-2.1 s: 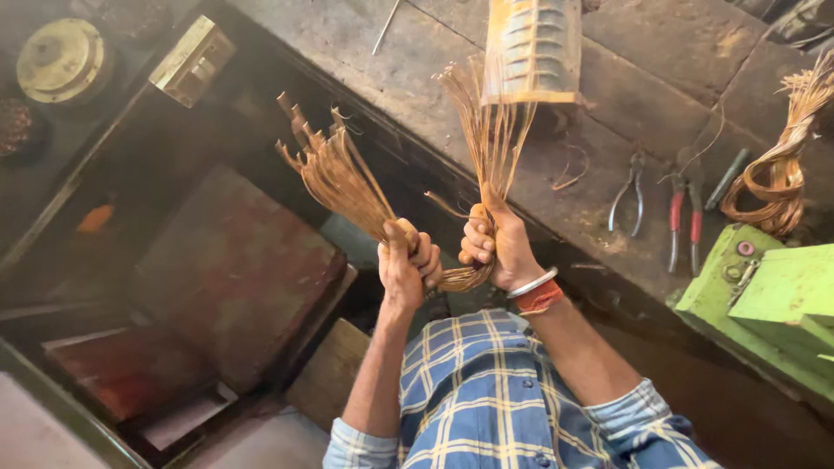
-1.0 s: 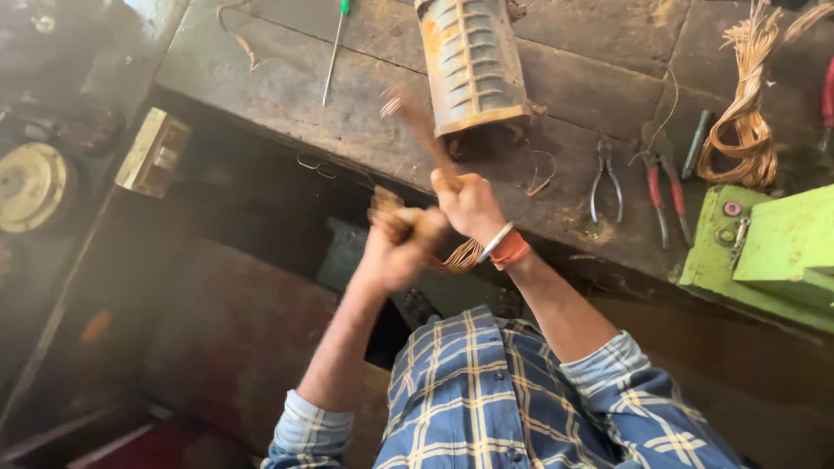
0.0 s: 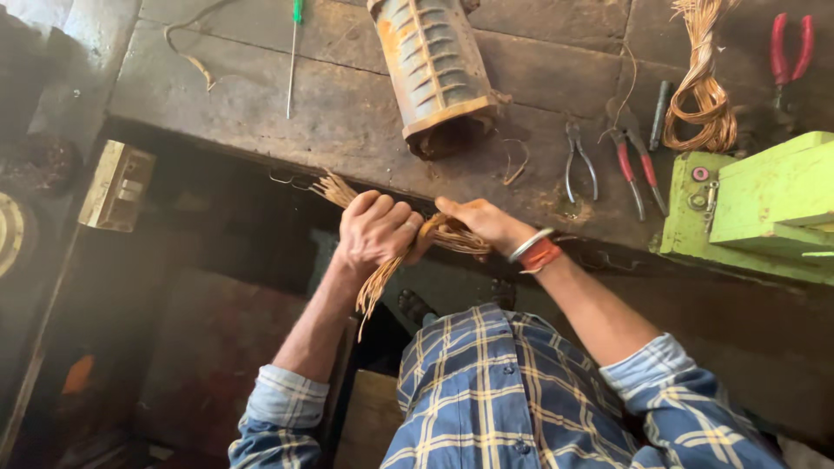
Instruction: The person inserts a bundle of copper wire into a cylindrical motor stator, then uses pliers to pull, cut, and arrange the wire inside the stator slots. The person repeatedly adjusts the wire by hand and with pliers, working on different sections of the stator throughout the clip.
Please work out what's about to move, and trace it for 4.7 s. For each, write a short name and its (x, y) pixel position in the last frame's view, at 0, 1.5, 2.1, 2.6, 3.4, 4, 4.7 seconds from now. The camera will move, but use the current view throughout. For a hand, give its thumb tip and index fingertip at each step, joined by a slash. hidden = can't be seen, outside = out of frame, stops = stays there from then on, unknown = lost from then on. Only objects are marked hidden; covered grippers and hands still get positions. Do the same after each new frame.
bundle of copper wire: (430, 231) (673, 316) hidden hidden hidden hidden hidden
cylindrical motor stator: (434, 72) (434, 72) (434, 72) (434, 72) (424, 68) (436, 110) (472, 99)
left hand: (428, 217)/(408, 225) (674, 262)/(654, 259) (511, 123)/(516, 122) (362, 109)/(360, 105) (467, 116)/(385, 73) (470, 168)/(414, 125) (515, 228)/(511, 201)
right hand: (445, 202)/(445, 230) (717, 347)/(706, 342) outside (762, 385)/(760, 391) outside (387, 55)/(435, 34) (507, 88)/(519, 83)

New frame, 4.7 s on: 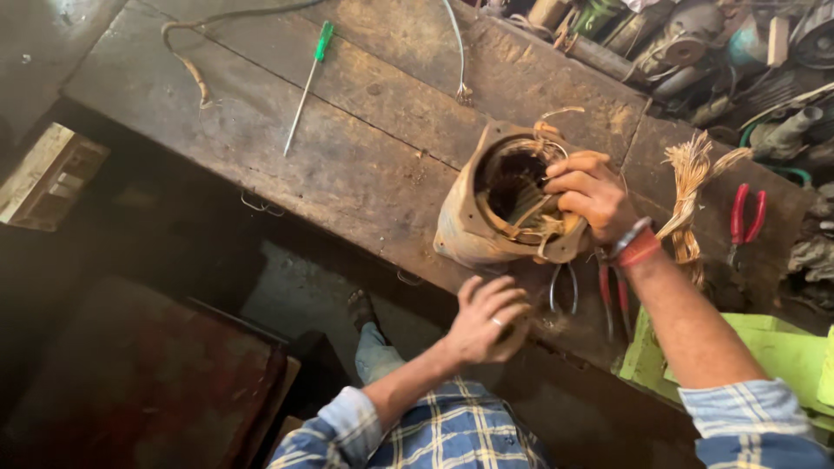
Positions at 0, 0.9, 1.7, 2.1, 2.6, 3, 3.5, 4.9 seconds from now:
cylindrical motor stator: (508, 198) (527, 196) (526, 191) (522, 189) (533, 196) (536, 189) stops
silver metal pliers: (563, 280) (563, 280) (563, 280) (563, 280) (563, 280) (563, 280) (574, 265) (525, 274)
left hand: (522, 321)/(525, 298) (535, 236)/(525, 223) (501, 223)/(553, 129) (511, 221)/(518, 150) (523, 230)/(518, 181) (537, 265)/(517, 228) (524, 225)/(533, 217) (536, 203)/(543, 205)
right hand: (549, 204)/(560, 201) (531, 221)/(571, 206) (547, 232)/(552, 125) (536, 230)/(552, 131) (546, 224)/(575, 120) (609, 244)/(614, 237) (568, 282)/(576, 282) (542, 344)/(505, 275)

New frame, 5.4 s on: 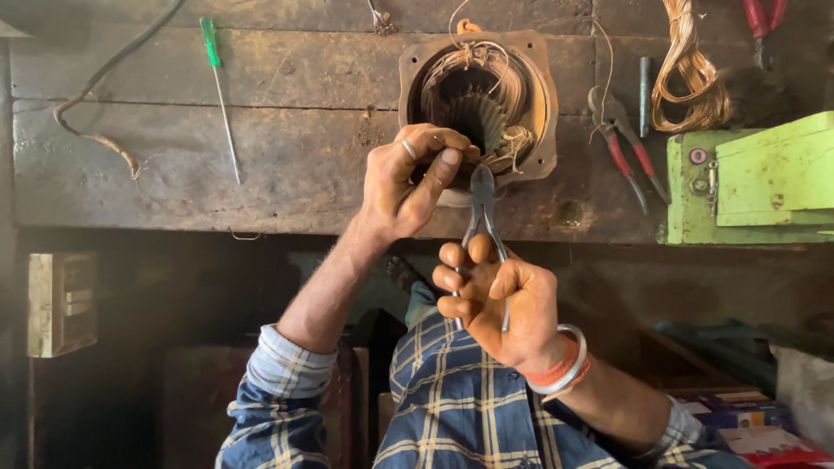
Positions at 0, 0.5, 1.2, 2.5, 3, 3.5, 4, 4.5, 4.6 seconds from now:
silver metal pliers: (481, 224) (480, 222) (490, 239) (574, 245) (571, 243) (556, 244) (527, 257) (504, 230) (501, 227)
left hand: (455, 151)/(461, 141) (449, 129)/(454, 116) (461, 165)/(486, 151) (466, 179)/(494, 150) (475, 150)/(477, 158) (465, 182)/(478, 176) (478, 188)/(484, 177) (470, 183)/(474, 174) (466, 182)/(472, 173)
right hand: (499, 288)/(482, 258) (490, 288)/(490, 272) (507, 304)/(455, 261) (573, 326)/(522, 262) (558, 317)/(522, 255) (552, 328)/(509, 269) (548, 344)/(486, 286) (529, 317)/(461, 261) (534, 312)/(463, 260)

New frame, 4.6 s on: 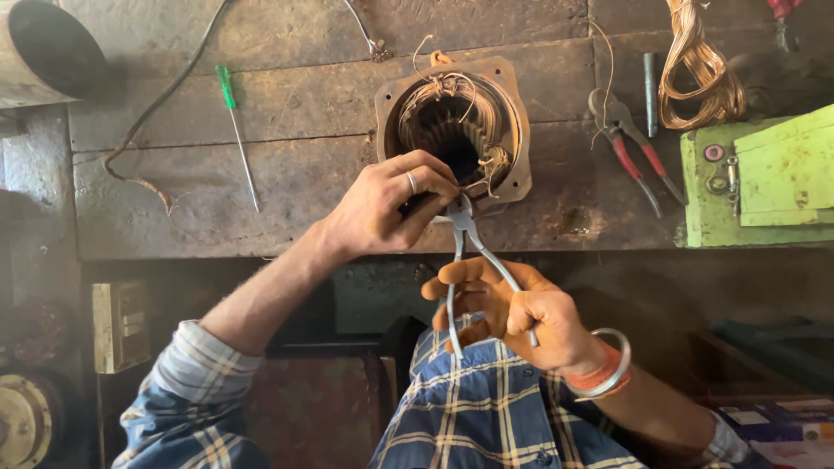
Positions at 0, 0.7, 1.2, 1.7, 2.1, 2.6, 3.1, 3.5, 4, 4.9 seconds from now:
silver metal pliers: (469, 248) (487, 228) (475, 232) (467, 228) (483, 248) (584, 236) (561, 231) (599, 213) (598, 218) (598, 229)
left hand: (444, 201)/(447, 193) (436, 199)/(435, 192) (434, 198)/(434, 191) (409, 197)/(410, 191) (413, 209)/(426, 139) (441, 190)/(450, 176) (442, 195)/(449, 180) (442, 175)/(449, 164) (452, 175)/(458, 163) (453, 164)/(493, 138)
right hand: (519, 327)/(447, 278) (550, 272)/(485, 263) (502, 284)/(469, 271) (474, 277)/(469, 267) (462, 258)/(476, 261) (575, 277)/(563, 253) (573, 272)/(551, 238) (608, 243)/(600, 211) (601, 234)/(598, 221) (600, 240)/(594, 228)

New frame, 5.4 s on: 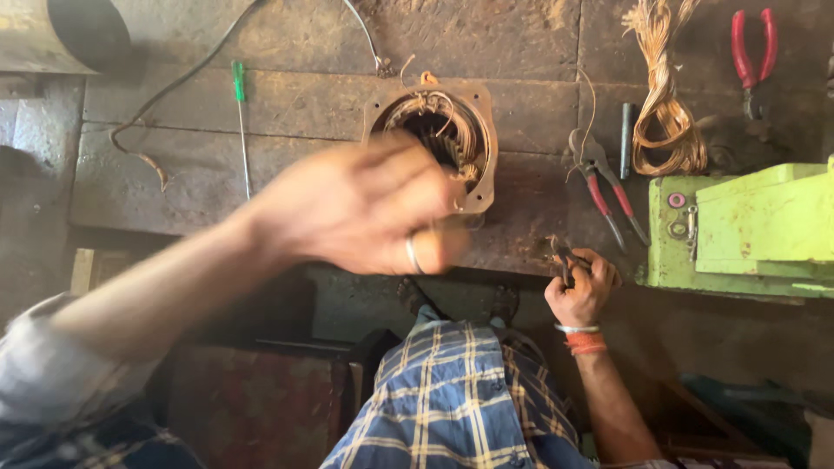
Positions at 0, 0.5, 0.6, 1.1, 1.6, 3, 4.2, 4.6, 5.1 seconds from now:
silver metal pliers: (564, 263) (564, 246) (565, 246) (554, 255) stops
red-handled cable cutter: (601, 185) (601, 185) (601, 185) (601, 185) (601, 185) (601, 185) hidden (607, 188) (649, 203)
left hand: (429, 233)/(444, 229) (413, 197)/(427, 104) (407, 201)/(440, 115) (409, 184)/(415, 117) (415, 162)/(411, 141) (411, 160)/(404, 147) (411, 165)/(404, 151) (436, 170)/(410, 167) (440, 166)/(406, 153)
right hand: (567, 272)/(564, 260) (564, 274)/(564, 257) (560, 270)/(567, 251) (467, 197)/(504, 94) (443, 156)/(455, 118) (444, 167)/(450, 144) (570, 174)/(567, 162) (617, 236)/(626, 216) (669, 199)/(690, 199)

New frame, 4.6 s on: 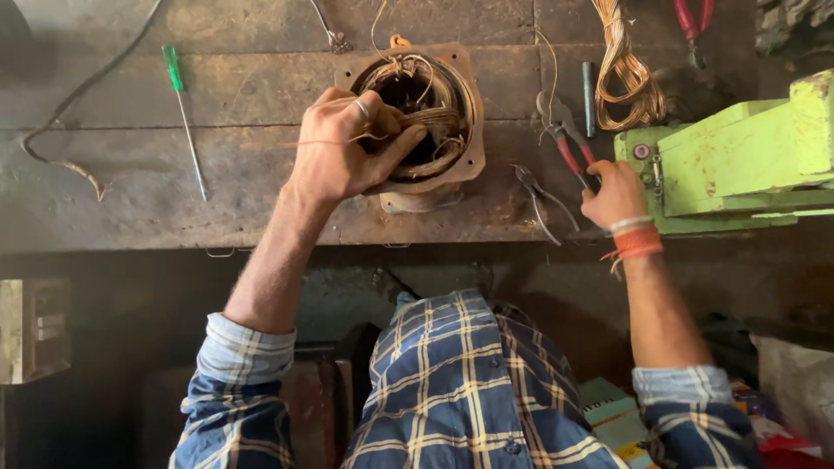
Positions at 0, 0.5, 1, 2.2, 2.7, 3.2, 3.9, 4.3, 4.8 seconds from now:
red-handled cable cutter: (569, 146) (621, 143) (562, 100) (425, 43) (433, 48) (427, 75) (419, 165) (417, 194) (427, 179)
left hand: (418, 130)/(391, 129) (423, 123)/(386, 115) (366, 84)/(377, 77) (459, 100)/outside (496, 146)/outside (473, 106)/(394, 13) (439, 123)/(435, 97) (432, 220)/(435, 200) (377, 152)/(324, 59)
right hand: (582, 192)/(589, 171) (633, 142)/(651, 140) (729, 69)/(665, 119) (491, 240)/(475, 234) (436, 159)/outside (366, 230)/outside (406, 187)/(405, 183) (433, 246)/(426, 233) (416, 266)/(420, 261)

